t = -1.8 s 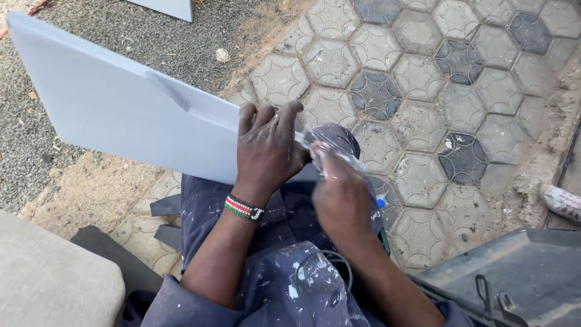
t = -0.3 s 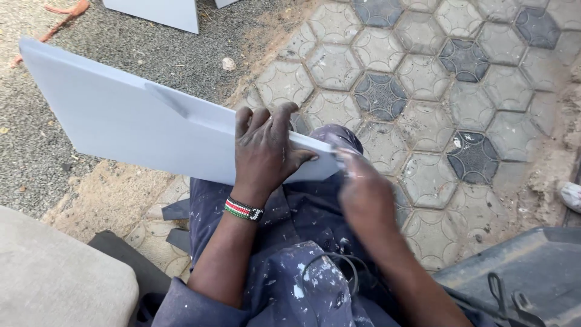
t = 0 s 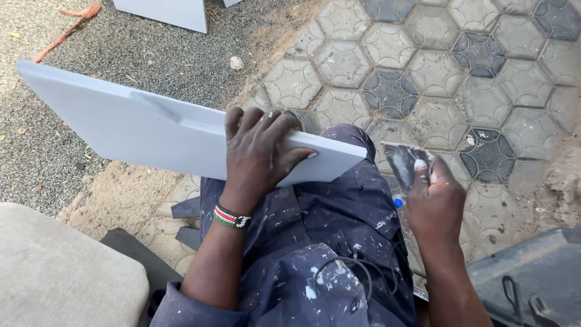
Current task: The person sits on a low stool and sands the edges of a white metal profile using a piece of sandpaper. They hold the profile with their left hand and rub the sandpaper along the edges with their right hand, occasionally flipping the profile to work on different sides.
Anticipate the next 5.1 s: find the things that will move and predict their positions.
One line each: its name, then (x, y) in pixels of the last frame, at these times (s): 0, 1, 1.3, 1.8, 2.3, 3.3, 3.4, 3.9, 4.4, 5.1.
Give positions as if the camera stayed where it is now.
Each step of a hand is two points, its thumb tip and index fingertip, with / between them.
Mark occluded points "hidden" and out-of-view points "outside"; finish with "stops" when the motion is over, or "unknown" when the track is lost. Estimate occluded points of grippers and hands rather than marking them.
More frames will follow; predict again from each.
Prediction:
white panel with recessed handle groove: (186, 134) (180, 146) (182, 141) (183, 134) (193, 124) (192, 122) (189, 120) stops
dark folded sandpaper piece: (407, 163) (365, 143) (342, 143) (351, 137) (348, 119) (323, 121) (316, 116) (327, 119) (341, 126) (341, 130)
left hand: (317, 158)/(298, 129) (283, 138)/(292, 131) (277, 140)/(289, 128) (265, 88)/(251, 113) (284, 90)/(274, 110) (284, 96)/(276, 120) (280, 96)/(271, 120) (280, 92)/(274, 120) stops
right hand: (420, 169)/(415, 159) (361, 130)/(363, 129) (319, 162)/(345, 115) (342, 144)/(350, 133) (337, 131)/(352, 109) (302, 130)/(323, 134) (293, 128)/(312, 129) (304, 136)/(322, 129) (321, 137)/(338, 136) (322, 138)/(331, 135)

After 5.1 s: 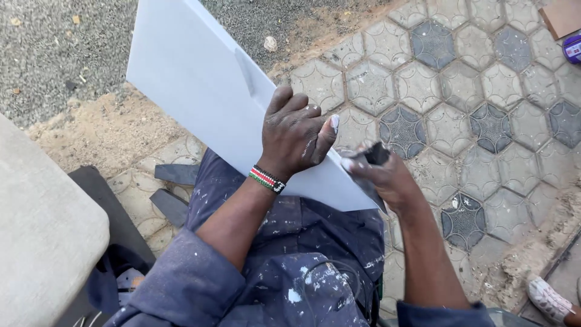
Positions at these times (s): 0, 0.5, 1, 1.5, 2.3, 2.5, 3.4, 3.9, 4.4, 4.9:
white panel with recessed handle groove: (231, 107) (235, 107) (237, 108) (245, 116) (241, 138) (242, 149) (309, 159) (305, 154) (335, 168) (358, 158)
dark folded sandpaper piece: (369, 168) (363, 160) (373, 174) (361, 164) (313, 167) (328, 168) (391, 155) (398, 142) (372, 173) (410, 163)
left hand: (338, 119)/(316, 134) (336, 122)/(315, 136) (331, 120)/(311, 135) (326, 120)/(307, 136) (285, 133)/(282, 103) (268, 118)/(241, 100) (272, 134)/(258, 112) (235, 135)/(197, 112) (329, 198)/(327, 170) (345, 174)/(336, 157)
right hand: (348, 168)/(357, 168) (337, 164)/(348, 163) (354, 176)/(365, 175) (342, 172)/(351, 161) (314, 172)/(327, 165) (328, 168)/(338, 158) (387, 150)/(400, 146) (392, 132)/(409, 128) (363, 170)/(374, 166) (413, 169)/(419, 147)

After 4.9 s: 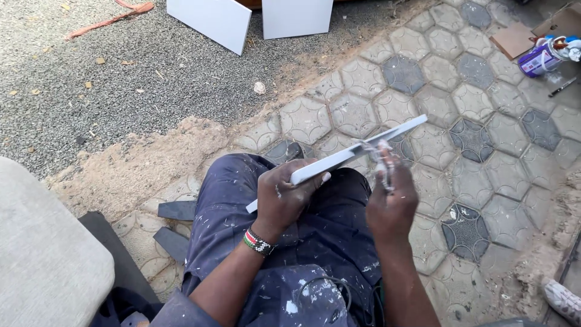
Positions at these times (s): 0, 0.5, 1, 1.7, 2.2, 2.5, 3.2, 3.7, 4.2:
white panel with recessed handle groove: (336, 161) (330, 166) (325, 170) (333, 171) (334, 172) (331, 173) (328, 176) (319, 173) (317, 173)
dark folded sandpaper piece: (379, 159) (330, 183) (343, 175) (385, 194) (333, 227) (334, 222) (368, 185) (340, 194) (339, 190)
left hand: (328, 176)/(318, 163) (316, 192)/(311, 182) (326, 193)/(320, 178) (326, 192)/(320, 180) (325, 201)/(322, 189) stops
right hand: (383, 163)/(384, 145) (329, 194)/(317, 188) (352, 193)/(349, 186) (397, 173)/(397, 180) (314, 204)/(321, 202) (328, 199)/(333, 201) (360, 182)/(366, 179) (346, 212)/(347, 207) (344, 204)/(343, 199)

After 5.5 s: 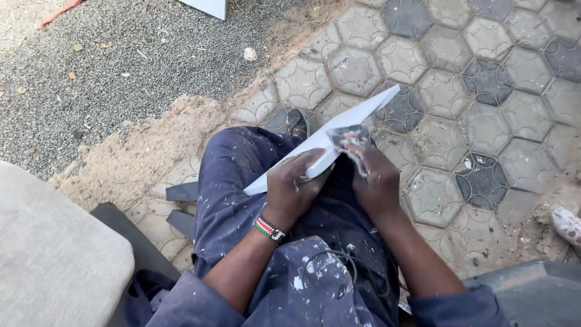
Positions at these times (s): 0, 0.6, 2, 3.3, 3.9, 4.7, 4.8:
white panel with recessed handle groove: (323, 139) (330, 141) (320, 140) (322, 137) (328, 140) (341, 126) (345, 132)
dark folded sandpaper piece: (350, 144) (365, 136) (330, 175) (331, 168) (359, 146) (358, 125) (351, 132)
left hand: (330, 167)/(324, 155) (329, 165)/(324, 149) (329, 164)/(324, 151) (330, 164)/(322, 155) (326, 164)/(320, 147) (254, 142)/(238, 131) (252, 143)/(238, 132)
right hand: (351, 156)/(349, 152) (367, 144)/(364, 145) (334, 184)/(328, 178) (335, 182)/(329, 171) (357, 147)/(351, 142) (361, 120)/(358, 113) (352, 118)/(358, 119)

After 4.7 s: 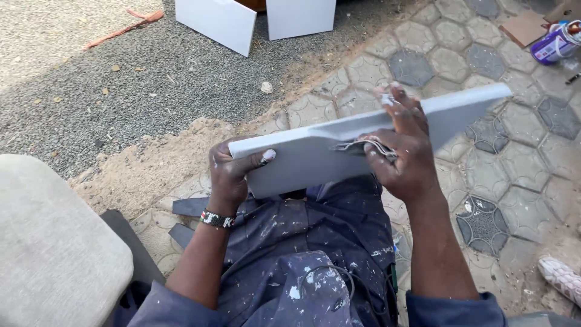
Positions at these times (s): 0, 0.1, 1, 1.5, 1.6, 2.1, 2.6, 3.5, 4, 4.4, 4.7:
white panel with recessed handle groove: (350, 147) (352, 154) (356, 148) (343, 139) (342, 140) (355, 133) (350, 135) (351, 138) stops
dark folded sandpaper piece: (365, 147) (358, 154) (355, 147) (392, 149) (386, 161) (346, 155) (338, 158) (338, 159) (342, 162) (327, 170) (328, 167)
left hand: (272, 155)/(258, 145) (269, 156)/(258, 146) (321, 148)/(327, 132) (319, 146)/(299, 144) (318, 144)/(304, 141) (312, 148)/(308, 146) (316, 151)/(307, 153) (313, 157)/(309, 161) (308, 156)/(308, 163) stops
right hand: (367, 143)/(365, 137) (360, 141)/(365, 143) (358, 135)/(366, 134) (419, 146)/(427, 141) (413, 155)/(417, 149) (336, 150)/(342, 141) (338, 155)/(334, 151) (339, 151)/(335, 157) (343, 155)/(334, 158) (327, 160)/(315, 165) (329, 161)/(316, 162)

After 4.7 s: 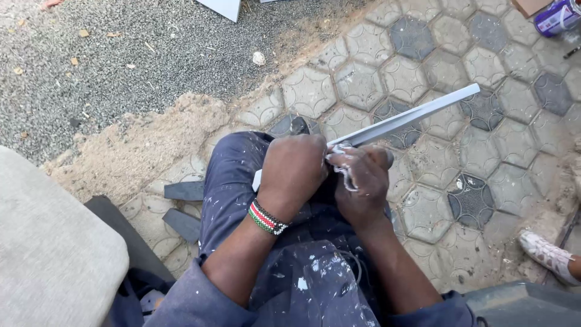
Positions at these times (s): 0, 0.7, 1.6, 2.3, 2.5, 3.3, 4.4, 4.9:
white panel with recessed handle groove: (367, 134) (366, 137) (370, 137) (365, 138) (366, 138) (363, 140) (369, 164) (375, 160)
dark folded sandpaper piece: (343, 165) (351, 164) (339, 174) (355, 165) (363, 162) (351, 173) (338, 152) (321, 137)
left hand: (318, 153)/(314, 155) (322, 158)/(315, 158) (318, 157)/(312, 156) (317, 155)/(318, 157) (321, 156)/(318, 157) (317, 158)/(319, 162) (317, 157)/(300, 144) (311, 141)/(303, 134)
right hand: (343, 158)/(330, 160) (352, 157)/(341, 157) (336, 167)/(327, 169) (358, 158)/(347, 160) (364, 160)/(357, 151) (345, 165)/(336, 166) (344, 154)/(330, 142) (313, 139)/(312, 128)

